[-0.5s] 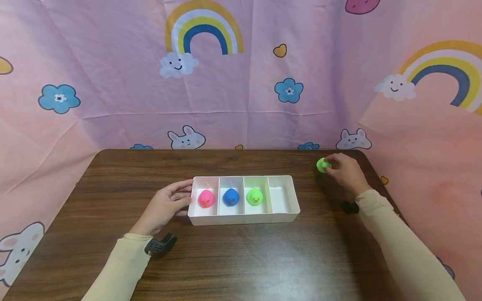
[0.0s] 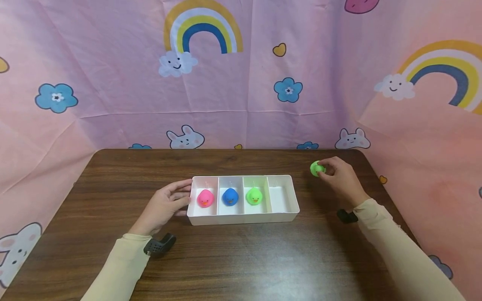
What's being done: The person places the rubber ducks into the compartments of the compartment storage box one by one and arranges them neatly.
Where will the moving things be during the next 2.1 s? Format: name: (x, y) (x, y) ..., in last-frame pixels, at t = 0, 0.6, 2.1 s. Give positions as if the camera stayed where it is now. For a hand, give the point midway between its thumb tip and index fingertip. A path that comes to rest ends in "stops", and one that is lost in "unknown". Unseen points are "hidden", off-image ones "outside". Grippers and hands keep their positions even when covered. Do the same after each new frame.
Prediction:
green rubber duck: (317, 169) (309, 173) (281, 196)
right hand: (310, 169) (302, 176) (272, 197)

